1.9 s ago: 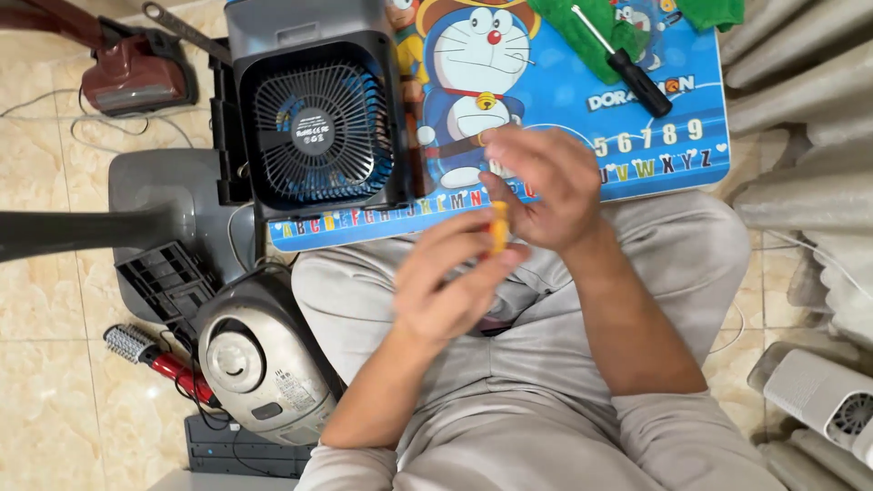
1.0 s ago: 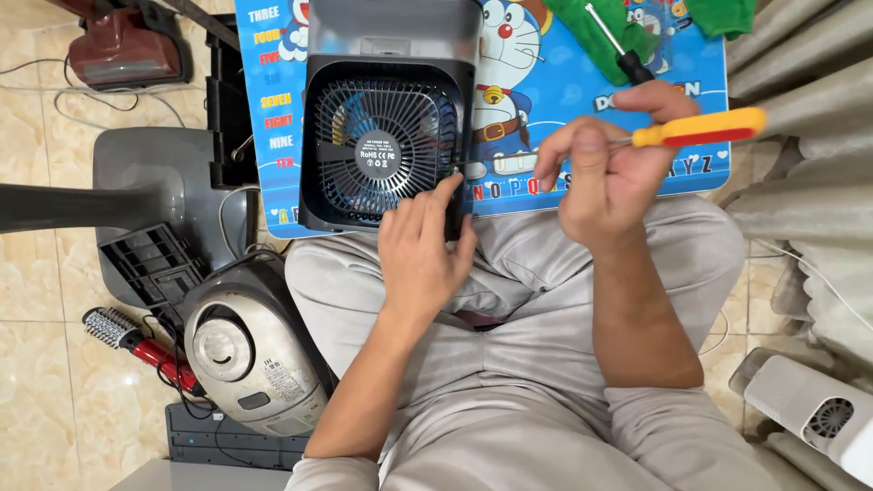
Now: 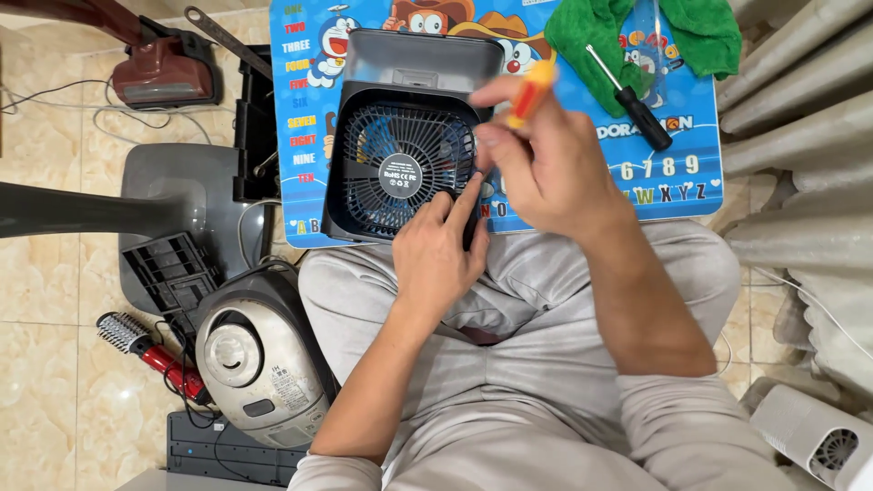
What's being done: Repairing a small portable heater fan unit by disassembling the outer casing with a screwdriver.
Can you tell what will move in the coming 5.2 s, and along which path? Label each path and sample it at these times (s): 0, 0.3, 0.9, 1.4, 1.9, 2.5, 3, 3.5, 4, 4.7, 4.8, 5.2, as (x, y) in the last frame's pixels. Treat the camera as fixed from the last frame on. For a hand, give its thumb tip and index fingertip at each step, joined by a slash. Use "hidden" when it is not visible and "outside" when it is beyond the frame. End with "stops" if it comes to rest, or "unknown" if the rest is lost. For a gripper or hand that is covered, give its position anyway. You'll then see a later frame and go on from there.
small black portable fan: (411, 136) (412, 139) (411, 139) (410, 136) (415, 130) (411, 128) (406, 129) (428, 100) (441, 94) (429, 116) stops
yellow and red screwdriver: (525, 106) (503, 113) (503, 130) (504, 147) (462, 99) (473, 100) (450, 129) (428, 136) (407, 143) (466, 109) (465, 119) (469, 134)
left hand: (481, 218)/(476, 174) (482, 219)/(473, 176) (480, 216)/(471, 173) (479, 216)/(468, 178) (484, 179)/(484, 175) (490, 177)/(480, 174) (471, 183)/(470, 168) (475, 194)/(471, 192) (471, 192)/(467, 189) (475, 181)/(484, 162) stops
right hand: (486, 135)/(481, 101) (465, 148)/(497, 62) (473, 155)/(484, 131) (471, 166)/(522, 142) (446, 115)/(468, 80) (459, 114)/(469, 70) (446, 142)/(444, 100) (417, 154)/(410, 135) (448, 158)/(427, 94) (468, 124)/(486, 64) (465, 124)/(485, 75) (470, 132)/(478, 102)

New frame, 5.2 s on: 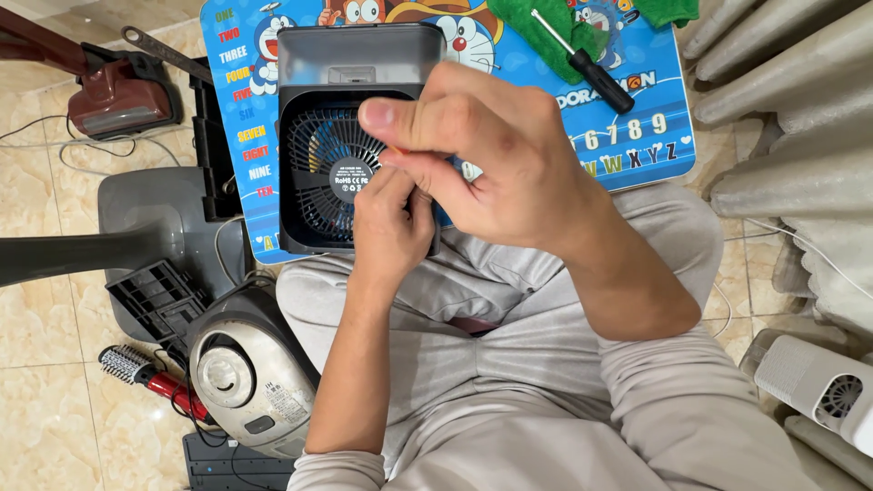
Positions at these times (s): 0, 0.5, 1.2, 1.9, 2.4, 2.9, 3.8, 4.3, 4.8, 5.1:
yellow and red screwdriver: (399, 144) (407, 162) (387, 168) (397, 163) (384, 177) (396, 167) (392, 170) (478, 130) (387, 236) (402, 221)
left hand: (423, 190)/(433, 170) (423, 198)/(435, 180) (422, 196)/(427, 190) (427, 200)/(435, 182) (432, 195)/(433, 185) (428, 195)/(436, 176) (433, 195)/(435, 179) (437, 211)/(416, 189) (433, 248)/(408, 236) (438, 243)/(418, 230)
right hand: (389, 147)/(376, 123) (398, 175)/(395, 150) (395, 181)/(388, 167) (386, 177)/(376, 151) (380, 184)/(355, 163) (385, 179)/(374, 151) (409, 182)/(356, 161) (441, 157)/(452, 111) (402, 250)/(368, 221) (407, 238)/(377, 208)

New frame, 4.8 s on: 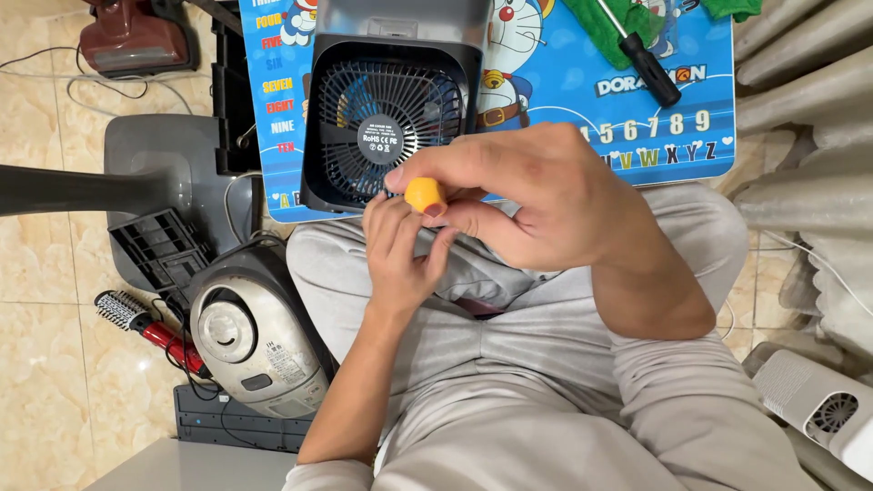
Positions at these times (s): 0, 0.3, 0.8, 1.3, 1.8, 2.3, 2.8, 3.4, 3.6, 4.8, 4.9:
yellow and red screwdriver: (427, 198) (445, 183) (433, 194) (434, 199) (434, 206) (435, 212) hidden hidden hidden hidden hidden
left hand: (453, 225)/(431, 209) (459, 220)/(441, 204) (457, 217)/(449, 204) (458, 219)/(448, 209) (457, 231)/(445, 196) (452, 223)/(447, 205) (453, 222)/(453, 215) (460, 226)/(455, 214) (457, 221)/(454, 223) (459, 221)/(448, 187) (465, 222)/(448, 207)
right hand: (438, 216)/(412, 179) (444, 204)/(423, 165) (435, 196)/(416, 168) (423, 222)/(436, 198) (416, 239)/(417, 221) (409, 232)/(407, 218) (440, 204)/(456, 243) (437, 230)/(425, 248) (450, 237)/(441, 257) (426, 250)/(430, 243) (414, 267)/(428, 242)

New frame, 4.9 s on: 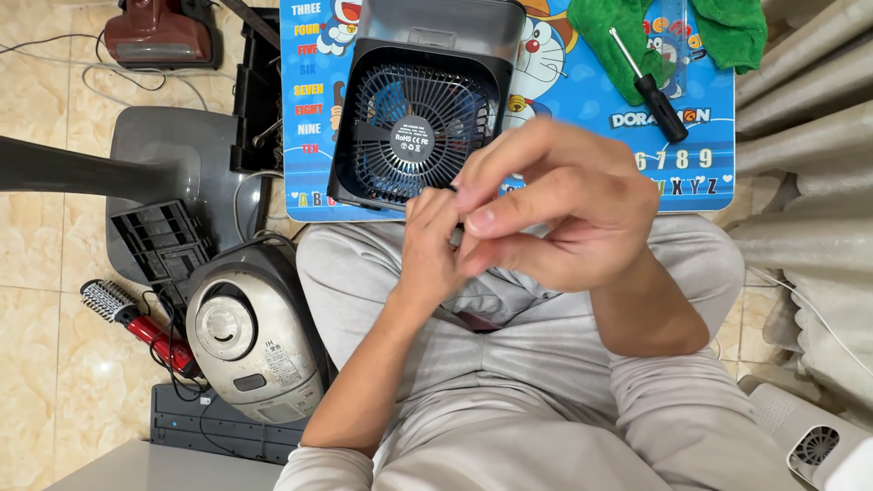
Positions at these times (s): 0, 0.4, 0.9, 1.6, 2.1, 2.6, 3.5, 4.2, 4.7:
yellow and red screwdriver: hidden (474, 225) (476, 191) (443, 194) (441, 188) (444, 210) (427, 196) (422, 207) (424, 199)
left hand: (488, 225)/(474, 209) (477, 223)/(473, 198) (479, 219)/(472, 191) (465, 222)/(464, 211) (479, 214)/(465, 204) (472, 217)/(456, 227) (474, 218)/(461, 212) stops
right hand: (461, 252)/(484, 226) (472, 230)/(466, 214) (468, 207)/(479, 173) (450, 226)/(447, 171) (464, 213)/(476, 206) (480, 223)/(463, 209) (476, 214)/(448, 200) (482, 210)/(436, 199) (478, 207)/(448, 212)

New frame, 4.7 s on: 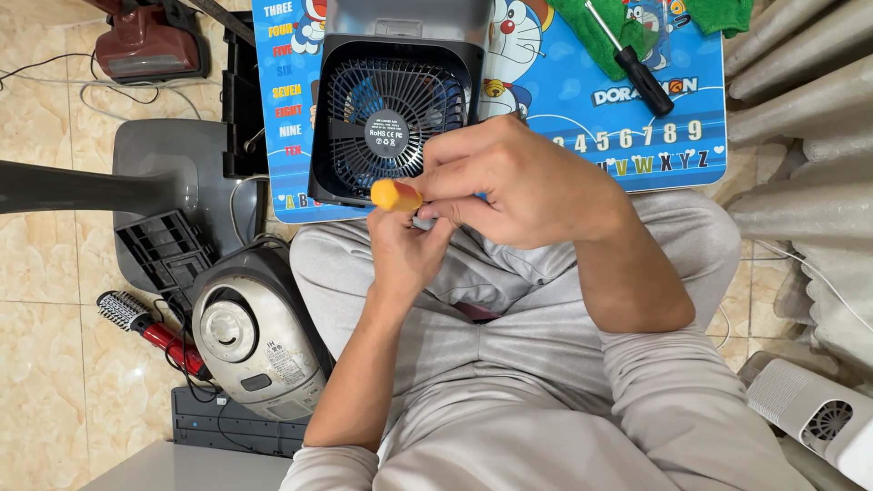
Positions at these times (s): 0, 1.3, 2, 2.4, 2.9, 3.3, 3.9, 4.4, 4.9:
small black portable fan: (397, 98) (385, 99) (363, 85) (338, 78) (351, 81) (383, 84) (393, 61) (355, 92) (332, 76)
yellow and red screwdriver: (398, 196) (625, 21) (468, 81) (425, 98) (478, 43) (542, 5) (506, 7) (349, 220) (378, 233)
left hand: (457, 208)/(440, 212) (424, 187)/(402, 163) (439, 173)/(395, 150) (368, 150)/(331, 139) (417, 177)/(372, 159) (476, 185)/(447, 160) (328, 151)/(337, 127) (354, 115)/(395, 85) (329, 108)/(373, 66)
right hand: (448, 202)/(417, 209) (572, 60)/(582, 20) (544, 44)/(564, 57) (441, 190)/(454, 135) (507, 130)/(507, 85) (483, 64)/(523, 63) (436, 95)/(482, 69) (382, 186)/(384, 185) (400, 183)/(424, 197)

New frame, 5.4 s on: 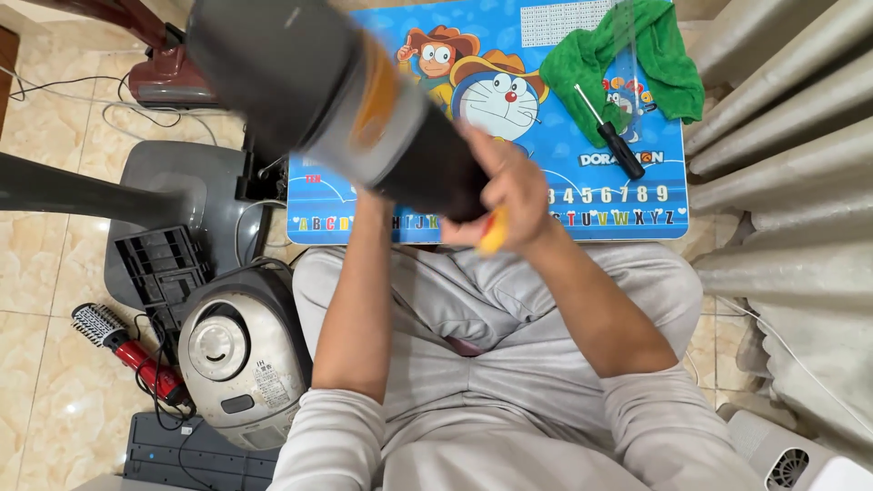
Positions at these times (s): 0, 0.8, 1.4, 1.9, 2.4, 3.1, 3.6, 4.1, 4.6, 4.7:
small black portable fan: (348, 109) (411, 115) (408, 121) (424, 122) (434, 130) (468, 125) (444, 142) (361, 118) (398, 123) (389, 122)
yellow and red screwdriver: (494, 229) (629, 85) (651, 78) (647, 62) (666, 70) (615, 48) (607, 47) (717, 197) (697, 132) (694, 127)
left hand: (311, 140)/(359, 94) (312, 193)/(355, 167) (305, 206)/(350, 161) (329, 201)/(369, 170) (334, 215)/(367, 192) (415, 237)/(374, 153) (438, 262)/(361, 138) (436, 204)/(333, 148) (458, 212)/(365, 152) (448, 209)/(355, 153)
right hand: (440, 202)/(497, 202) (542, 148)/(577, 136) (586, 120)/(594, 124) (587, 108)/(598, 117) (599, 119)/(613, 120) (585, 85)/(560, 55) (612, 73)/(569, 88) (772, 202)/(742, 198) (767, 120)/(727, 113) (761, 115)/(721, 107)

